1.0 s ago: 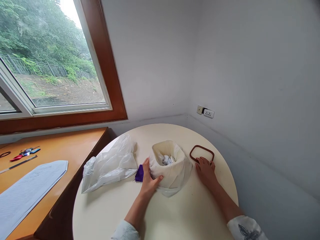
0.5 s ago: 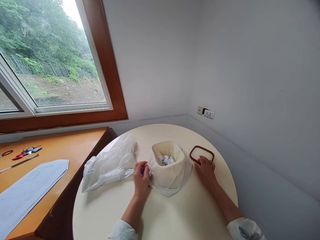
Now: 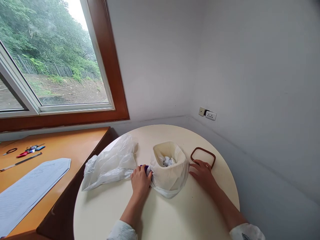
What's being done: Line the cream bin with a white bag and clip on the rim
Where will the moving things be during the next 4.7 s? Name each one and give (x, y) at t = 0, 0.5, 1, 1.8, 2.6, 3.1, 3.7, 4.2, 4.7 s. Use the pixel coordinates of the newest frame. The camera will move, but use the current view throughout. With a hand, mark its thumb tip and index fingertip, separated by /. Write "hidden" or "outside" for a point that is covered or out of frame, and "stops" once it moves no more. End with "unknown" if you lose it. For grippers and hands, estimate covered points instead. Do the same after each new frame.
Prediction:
white plastic bin liner bag: (170, 172) (170, 171) (168, 168) (169, 167) stops
left hand: (150, 171)/(148, 166) (149, 168)/(151, 168) (143, 163)/(146, 168) (141, 163)/(141, 163) (143, 165)/(136, 157) (143, 166)/(141, 160) (141, 163)/(140, 160) stops
right hand: (192, 171)/(190, 166) (193, 171)/(191, 171) (197, 171)/(194, 170) (202, 172)/(198, 171) (203, 171)/(198, 162) (201, 170)/(198, 163) (205, 169)/(201, 162) (205, 168)/(204, 162) (205, 168)/(204, 163)

